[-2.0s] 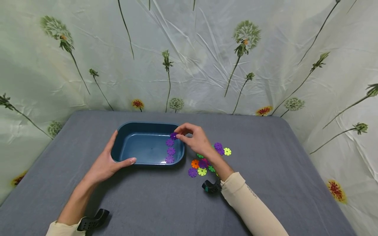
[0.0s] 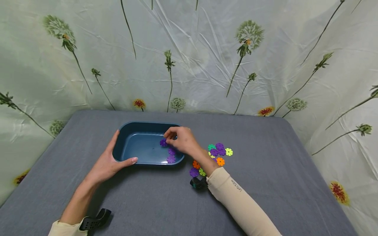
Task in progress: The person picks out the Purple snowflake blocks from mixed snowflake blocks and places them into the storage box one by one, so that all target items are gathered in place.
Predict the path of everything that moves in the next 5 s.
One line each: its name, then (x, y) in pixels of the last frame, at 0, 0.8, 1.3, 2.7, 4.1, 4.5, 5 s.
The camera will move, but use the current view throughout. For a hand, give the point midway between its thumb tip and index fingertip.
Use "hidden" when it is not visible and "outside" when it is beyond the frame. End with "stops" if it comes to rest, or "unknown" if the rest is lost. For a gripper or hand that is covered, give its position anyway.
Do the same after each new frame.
right hand: (163, 141) (163, 139) (165, 137) (187, 133) (205, 140) (208, 145) (210, 149)

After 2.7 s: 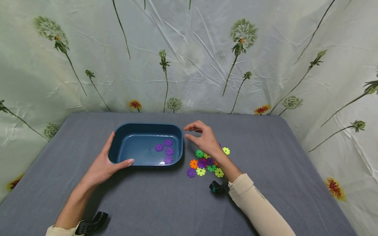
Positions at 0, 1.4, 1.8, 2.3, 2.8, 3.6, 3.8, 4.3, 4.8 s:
purple snowflake block: (212, 152) (212, 152) (212, 152) (212, 152) (211, 151) (208, 150) (206, 147) (201, 143) (195, 139)
right hand: (183, 133) (201, 139) (205, 144) (207, 149) (208, 151) (206, 150) (204, 149) (200, 143) (195, 139)

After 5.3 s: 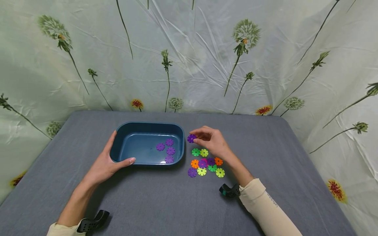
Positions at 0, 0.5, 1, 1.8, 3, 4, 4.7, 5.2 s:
purple snowflake block: (191, 138) (185, 138) (179, 139) (166, 144) (158, 152) (159, 156) stops
right hand: (191, 139) (184, 137) (178, 138) (165, 144) (157, 152) (158, 150) (166, 146) (171, 144)

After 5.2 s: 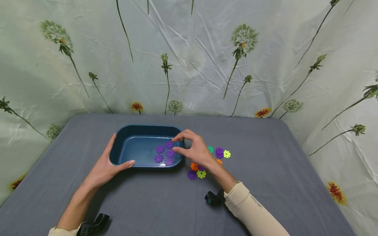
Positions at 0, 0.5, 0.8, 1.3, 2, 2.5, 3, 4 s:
right hand: (170, 147) (177, 146) (181, 147) (186, 150) (191, 157) (195, 161) (197, 167) (198, 164)

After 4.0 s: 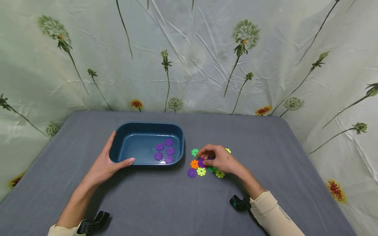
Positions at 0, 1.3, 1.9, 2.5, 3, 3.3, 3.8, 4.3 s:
purple snowflake block: (201, 163) (188, 143) (181, 139) (173, 135) (165, 134) (163, 135) (160, 135) (160, 137)
right hand: (198, 162) (187, 142) (181, 138) (173, 135) (165, 134) (162, 134) (160, 135) (159, 135)

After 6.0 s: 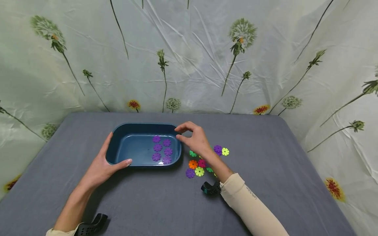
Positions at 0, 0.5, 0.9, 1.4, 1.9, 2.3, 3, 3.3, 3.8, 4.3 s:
right hand: (174, 134) (181, 136) (187, 139) (196, 145) (201, 156) (204, 160) (206, 164) (207, 162) (208, 162) (203, 158)

